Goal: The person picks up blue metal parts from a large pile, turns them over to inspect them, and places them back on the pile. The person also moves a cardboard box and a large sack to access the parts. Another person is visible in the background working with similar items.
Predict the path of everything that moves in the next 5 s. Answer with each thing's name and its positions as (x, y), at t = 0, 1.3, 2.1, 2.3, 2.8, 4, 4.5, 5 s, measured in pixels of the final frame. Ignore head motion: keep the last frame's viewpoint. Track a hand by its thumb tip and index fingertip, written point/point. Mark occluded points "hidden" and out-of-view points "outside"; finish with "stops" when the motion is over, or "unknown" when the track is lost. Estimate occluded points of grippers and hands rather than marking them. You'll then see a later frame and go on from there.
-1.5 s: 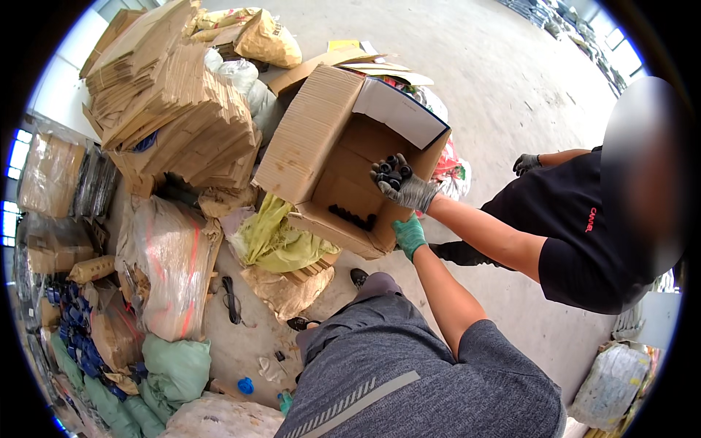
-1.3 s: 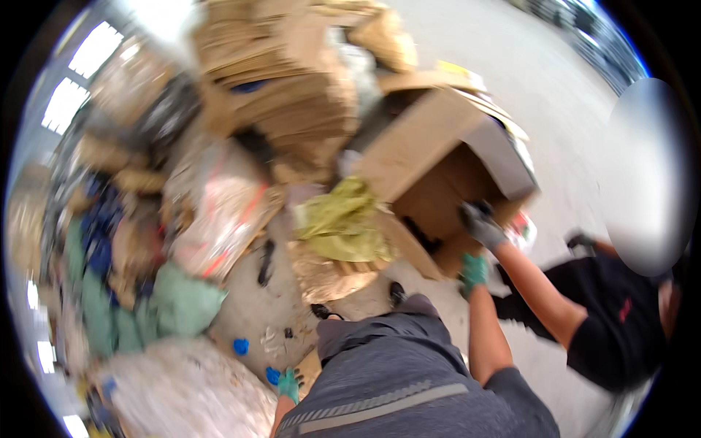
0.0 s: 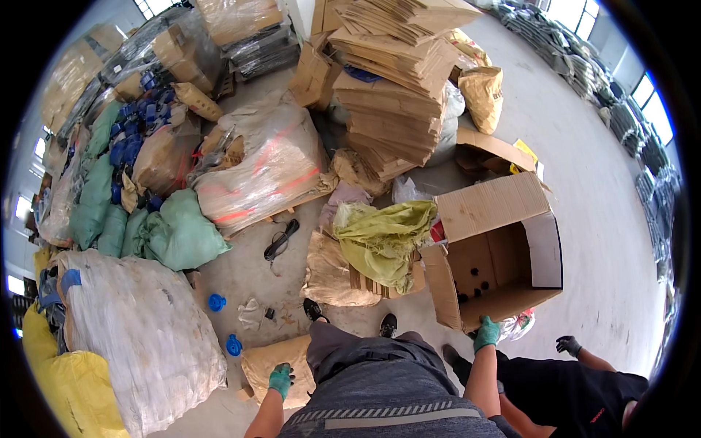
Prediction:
open cardboard box: (493, 254) (487, 251) (494, 236) (489, 239) (449, 212) (276, 82) (240, 87) (249, 126)
right hand: (482, 315)/(487, 310) (468, 320)/(475, 316) (477, 313)/(487, 309) (480, 319)/(493, 314) (463, 294)/(469, 285) (302, 114)/(305, 115) (254, 122)/(257, 124) (233, 182)/(245, 182)

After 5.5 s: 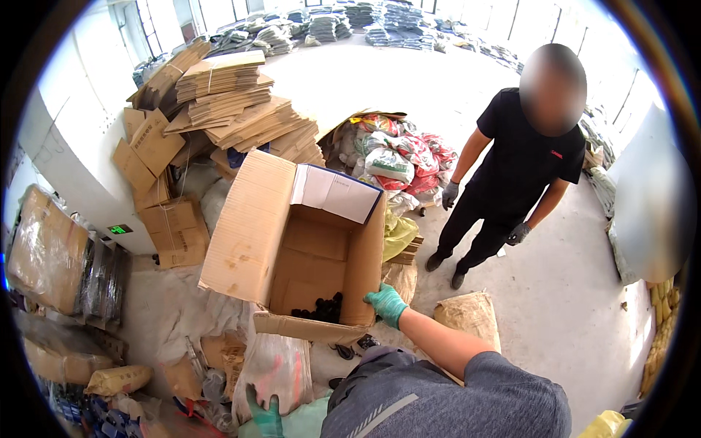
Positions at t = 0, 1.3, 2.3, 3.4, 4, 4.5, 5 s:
open cardboard box: (301, 250) (258, 256) (169, 225) (79, 241) (47, 367) hidden (93, 406)
left hand: (271, 400)/(246, 390) (329, 322)/(314, 306) outside outside (165, 409)/(179, 410) (145, 388)/(158, 390) (116, 339)/(129, 344)
right hand: (359, 296)/(356, 287) (340, 298)/(338, 284) (206, 240)/(207, 240) (74, 231)/(78, 229) (27, 316)/(31, 317) unknown

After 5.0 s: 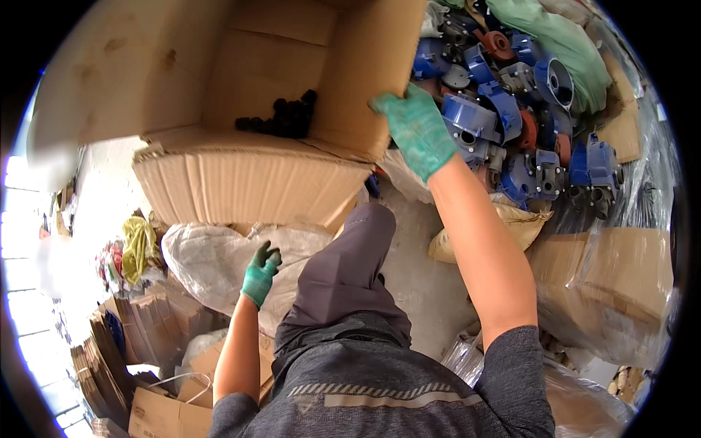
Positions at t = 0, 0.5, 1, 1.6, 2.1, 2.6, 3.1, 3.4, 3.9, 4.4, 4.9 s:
open cardboard box: (246, 93) (209, 163) (216, 234) (213, 193) (231, 186) (235, 187) (228, 178) stops
flat cardboard sheet with a hole: (323, 202) (323, 202) (323, 202) (323, 202) (320, 218) (294, 238) (297, 234) (311, 216) (330, 211) stops
left hand: (276, 254)/(270, 243) (297, 318)/(288, 306) (266, 280)/(249, 261) (252, 185)/(246, 183) (255, 162)/(246, 161) (257, 160)/(245, 158) (305, 234)/(305, 228) (307, 225)/(304, 215) (312, 232)/(312, 220) (316, 212)/(314, 201) (367, 157)/(364, 150)
right hand: (374, 109)/(370, 95) (289, 188)/(295, 181) (254, 238)/(262, 218) (245, 151)/(250, 152) (350, 204)/(353, 204) (300, 253)/(299, 252) (308, 258)/(308, 253) (343, 219)/(344, 211) (438, 218)/(440, 215) (495, 158)/(509, 150) (491, 123)/(507, 107)

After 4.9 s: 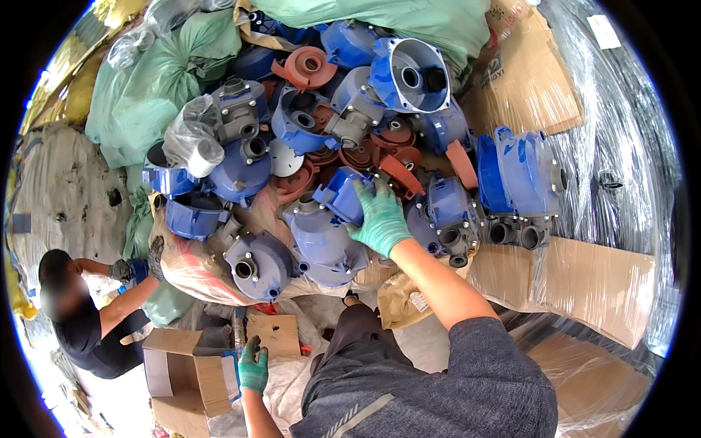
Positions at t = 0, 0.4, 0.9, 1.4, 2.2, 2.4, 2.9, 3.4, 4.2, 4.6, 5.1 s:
blue metal pump housing: (348, 195) (359, 190) (394, 162) (438, 164) (399, 179) (399, 186) stops
blue pump housing with grey outlet: (410, 76) (410, 76) (410, 76) (410, 76) (410, 76) (410, 76) (426, 65) (501, 86) (425, 130) (355, 247) (371, 292)
left hand: (265, 350)/(258, 338) (271, 334)/(265, 320) (258, 361)/(253, 351) (257, 357)/(251, 346) (271, 280)/(248, 249) (272, 272)/(248, 247) (262, 274)/(246, 248) (263, 276)/(245, 248) (254, 229)/(234, 203) (377, 341)/(385, 313) (398, 371)/(393, 367)
right hand: (354, 225)/(362, 179) (340, 207)/(335, 179) (422, 142)/(418, 120) (469, 147)/(468, 138) (429, 161)/(433, 129) (414, 135)/(419, 114) (421, 73)/(428, 75) (530, 94)/(523, 87) (498, 163)/(474, 136) (457, 282)/(433, 231) (471, 328)/(449, 274)

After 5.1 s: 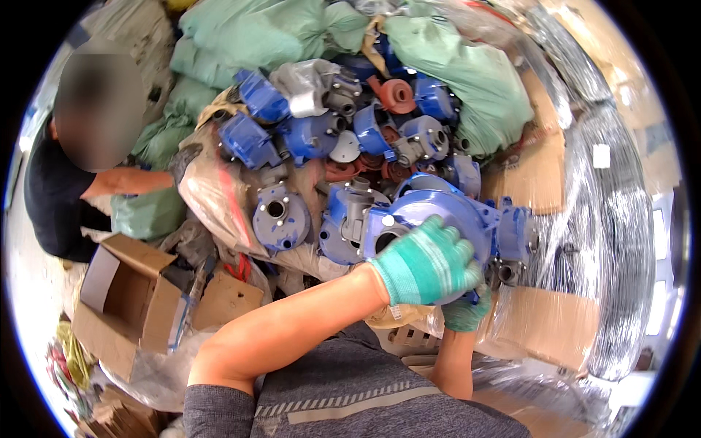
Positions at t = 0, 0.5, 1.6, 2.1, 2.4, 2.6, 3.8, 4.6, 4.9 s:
blue pump housing with grey outlet: (433, 232) (415, 226) (392, 218) (399, 215) (397, 219) (387, 217) (381, 221) (398, 217) (403, 231)
small black plug: hidden hidden (341, 247) (345, 231) (361, 239) (304, 255) (152, 297) hidden hidden
left hand: (454, 278)/(457, 268) (373, 222)/(377, 244) (361, 250)/(348, 221) (354, 243)/(351, 224) (360, 249)/(365, 222) (351, 228)/(354, 223) (136, 296)/(142, 296) (239, 244)/(242, 220) (291, 261)/(291, 225)
right hand: (481, 284)/(467, 251) (428, 273)/(426, 265) (407, 259)/(403, 255) (419, 256)/(410, 247) (421, 253)/(411, 248) (414, 253)/(406, 247) (421, 243)/(413, 222) (457, 237)/(442, 213) (425, 240)/(413, 216)

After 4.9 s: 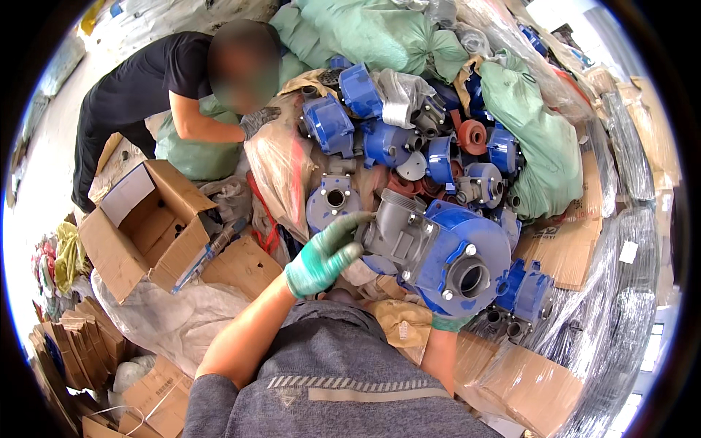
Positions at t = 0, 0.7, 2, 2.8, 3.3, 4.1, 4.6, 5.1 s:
blue pump housing with grey outlet: (451, 257) (461, 264) (411, 254) (397, 247) (413, 252) (422, 255) (395, 250) (398, 242)
left hand: (361, 248)/(365, 216) (347, 224)/(341, 249) (301, 248)/(300, 235) (289, 243)/(293, 224) (307, 245)/(309, 233) (307, 242)/(319, 240) (288, 240)/(303, 242) (286, 242)/(305, 253)
right hand: (470, 271)/(465, 247) (486, 281)/(492, 255) (467, 290)/(464, 265) (463, 284)/(460, 262) (468, 285)/(465, 262) (478, 282)/(467, 260) (468, 273)/(455, 249) (470, 261)/(454, 239)

